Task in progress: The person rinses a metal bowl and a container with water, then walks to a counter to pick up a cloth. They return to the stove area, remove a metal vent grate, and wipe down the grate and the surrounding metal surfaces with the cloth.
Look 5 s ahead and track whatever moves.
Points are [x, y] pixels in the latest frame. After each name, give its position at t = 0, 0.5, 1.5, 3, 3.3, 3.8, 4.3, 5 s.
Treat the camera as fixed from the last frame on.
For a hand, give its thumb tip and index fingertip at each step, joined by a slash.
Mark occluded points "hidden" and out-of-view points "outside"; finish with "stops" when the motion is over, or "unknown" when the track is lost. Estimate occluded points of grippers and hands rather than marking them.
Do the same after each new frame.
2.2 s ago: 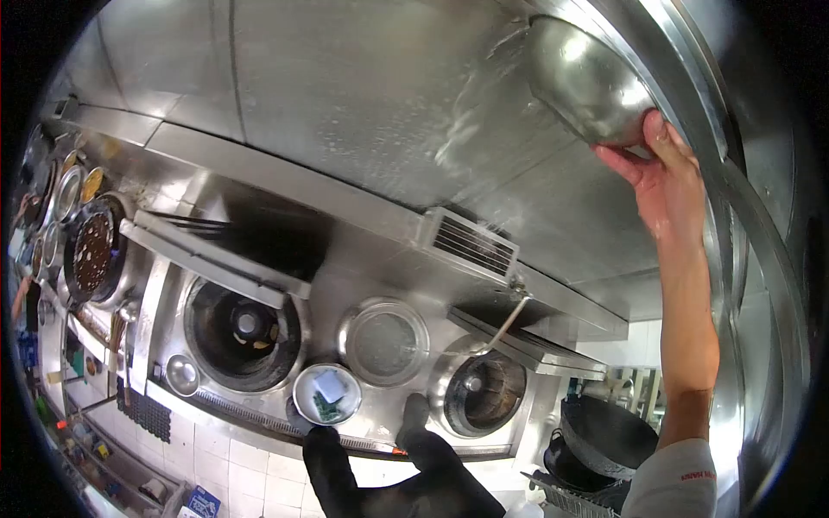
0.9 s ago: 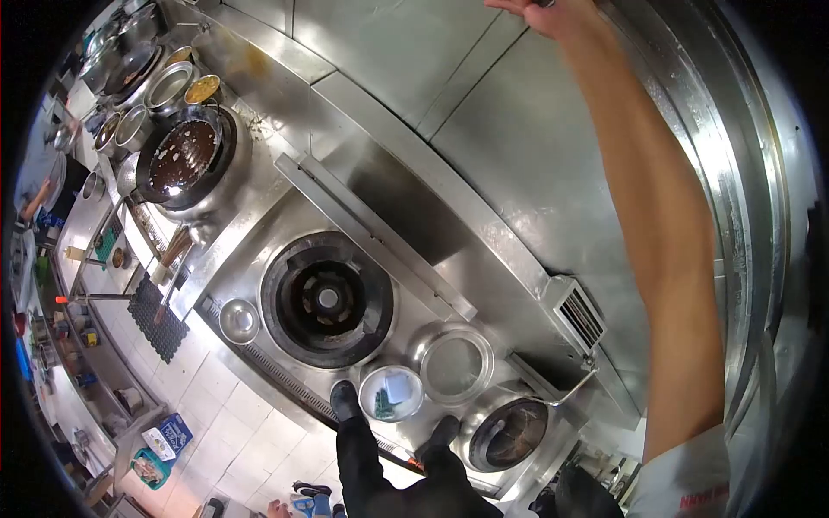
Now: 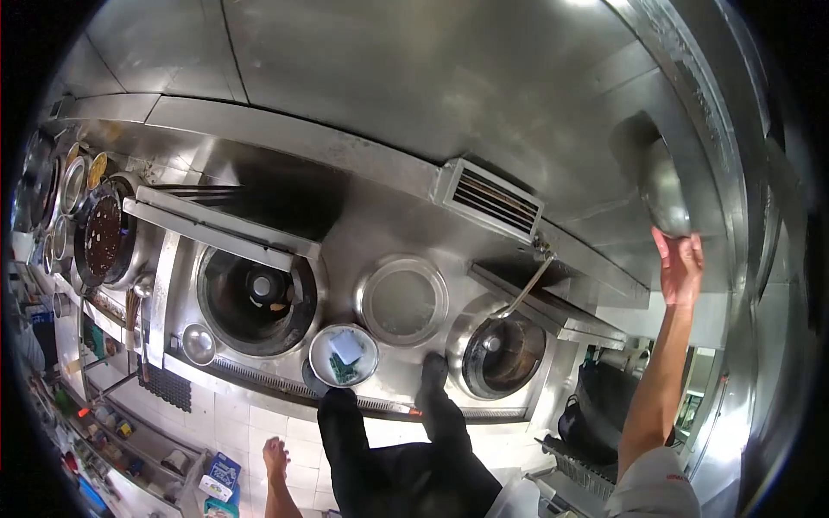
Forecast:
stainless steel bowl: [666, 188] [445, 291] [403, 299] [575, 252] [510, 268] [382, 203] [304, 168] [251, 146]
left hand: [281, 443]/[279, 438] [352, 337]/[356, 333] [388, 313]/[389, 311] [498, 284]/[506, 267] [393, 346]/[394, 335] [272, 431]/[269, 427] [276, 454]/[275, 452] [272, 462]/[273, 462]
right hand: [685, 241]/[679, 225] [433, 332]/[442, 332] [410, 320]/[421, 308] [585, 279]/[588, 263] [537, 289]/[528, 267] [409, 217]/[402, 211] [329, 157]/[332, 164] [276, 127]/[277, 141]

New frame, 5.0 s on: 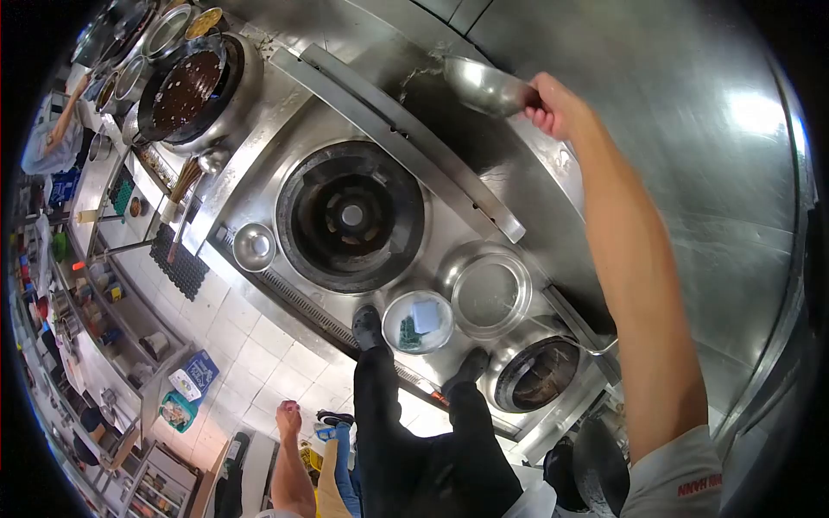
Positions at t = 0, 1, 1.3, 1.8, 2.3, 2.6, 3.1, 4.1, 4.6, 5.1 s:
stainless steel bowl: [490, 87] [504, 292] [486, 289] [524, 299] [671, 330] [720, 351] [752, 372] hidden hidden [779, 189]
left hand: [295, 405]/[294, 404] [456, 339]/[460, 331] [473, 315]/[476, 308] [510, 300]/[508, 275] [670, 343]/[663, 304] [621, 372]/[626, 336] [330, 363]/[316, 349] [291, 398]/[288, 391] [292, 415]/[293, 410] [292, 415]/[293, 411]
right hand: [529, 89]/[526, 104] [500, 312]/[517, 306] [482, 305]/[486, 298] [524, 325]/[528, 310] [639, 360]/[652, 360] [695, 379]/[704, 381] [742, 394]/[742, 395] unknown

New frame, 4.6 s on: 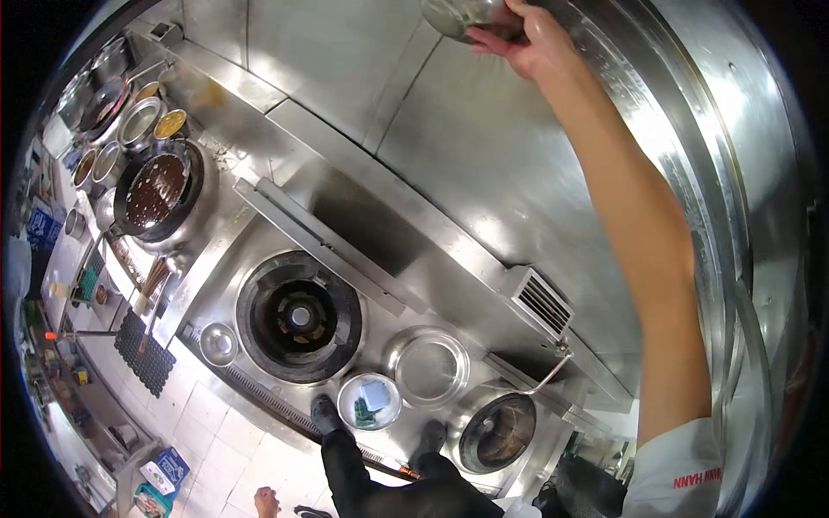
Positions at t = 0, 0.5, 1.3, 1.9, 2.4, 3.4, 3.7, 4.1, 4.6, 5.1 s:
stainless steel bowl: [466, 16] [616, 175] [681, 346] [642, 346] [444, 382] [433, 365] [459, 355] [550, 286] [663, 260] [694, 351]
left hand: [268, 490]/[269, 487] [268, 489]/[269, 486] [302, 457]/[300, 452] [367, 438]/[365, 437] [429, 360]/[426, 362] [421, 371]/[420, 368] [441, 364]/[438, 361] [378, 404]/[367, 386] [250, 448]/[244, 443] [293, 453]/[295, 454]
right hand: outside/[489, 2] outside [700, 355]/[692, 353] [626, 377]/[631, 378] [450, 401]/[447, 404] [429, 387]/[437, 376] [454, 382]/[457, 377] [550, 324]/[560, 322] [690, 294]/[681, 286] [709, 364]/[700, 360]

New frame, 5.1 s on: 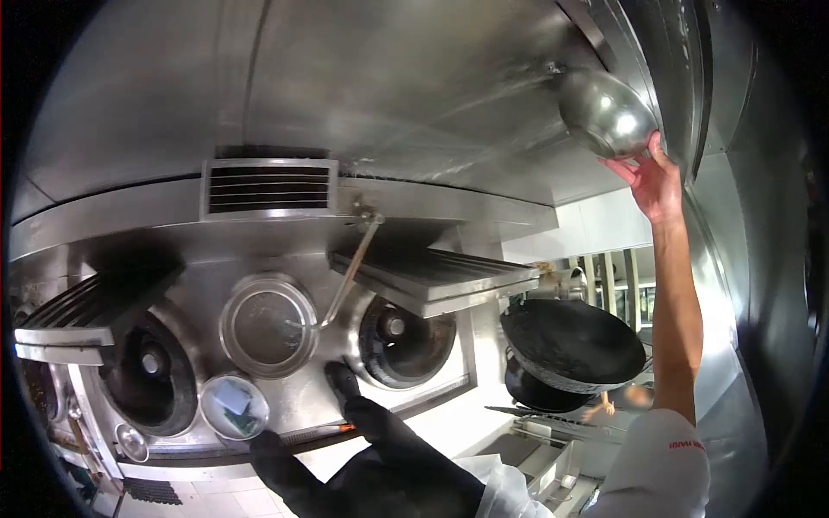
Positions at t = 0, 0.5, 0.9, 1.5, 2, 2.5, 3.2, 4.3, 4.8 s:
stainless steel bowl: [606, 115] [640, 160] [522, 58] hidden [276, 177] [265, 326] stops
left hand: [220, 500]/[224, 498] [249, 497]/[247, 494] [256, 514]/[250, 510] outside [207, 470]/[203, 464] [271, 334]/[271, 329] [254, 389]/[266, 393] [267, 469]/[259, 454] [259, 462]/[258, 459]
right hand: [657, 133]/[629, 129] [669, 154]/[659, 156] [593, 48]/[569, 66] unknown

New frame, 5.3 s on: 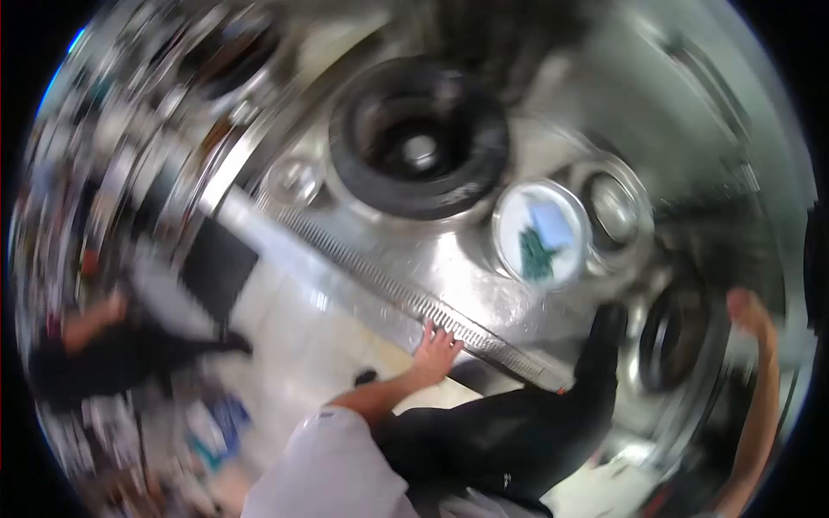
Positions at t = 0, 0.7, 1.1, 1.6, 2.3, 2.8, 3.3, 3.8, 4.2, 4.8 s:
left hand: [450, 354]/[456, 341] [437, 375]/[450, 346] [437, 373]/[450, 346] [438, 372]/[452, 342] [437, 377]/[448, 346] [436, 383]/[446, 351] [435, 380]/[447, 350] stops
right hand: [735, 298]/[728, 304] outside outside/[497, 513] outside/[363, 515] [340, 507]/[340, 501] [341, 426]/[344, 420] [357, 455]/[361, 451] [307, 450]/[310, 447] [360, 504]/[369, 500] [336, 471]/[340, 472]

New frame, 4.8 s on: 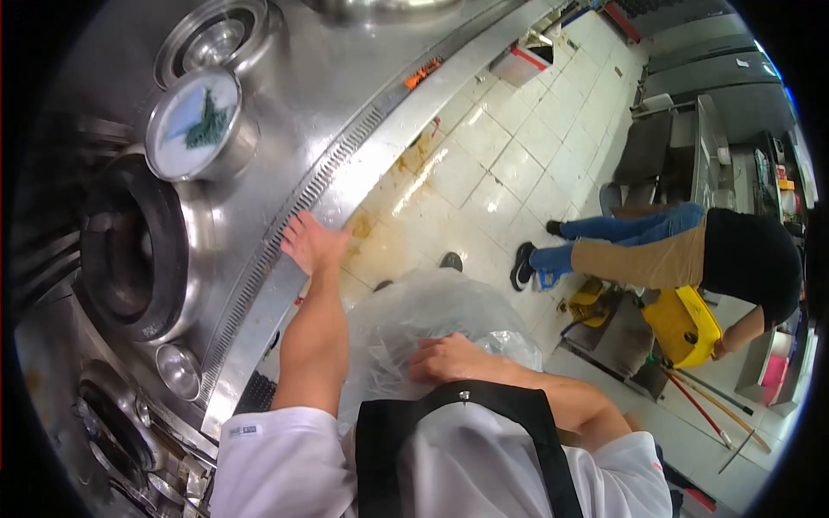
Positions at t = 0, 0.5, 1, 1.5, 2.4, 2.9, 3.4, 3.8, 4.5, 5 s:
steel pot of soapy water with sponges: [198, 126] [198, 126] [198, 126] [199, 143] [349, 46] [395, 19] [402, 12] stops
orange-handled scraper: [418, 76] [418, 76] [418, 76] [418, 76] [418, 76] [418, 76] [418, 76] [418, 76] [436, 72] [450, 69]
left hand: [344, 228]/[308, 219] [341, 238]/[302, 216] [221, 176]/[238, 180] [201, 191]/[192, 191] [321, 79]/[315, 70] [364, 27]/[364, 22] [383, 76]/[375, 74] [417, 72]/[403, 67] [431, 69]/[421, 66] [442, 61]/[438, 57]
right hand: [424, 383]/[429, 378] [473, 165]/[464, 156] [457, 62]/[452, 63] [298, 72]/[297, 73] [404, 3]/outside outside outside [451, 55]/[443, 53] [463, 58]/[442, 49] [464, 48]/[450, 47]

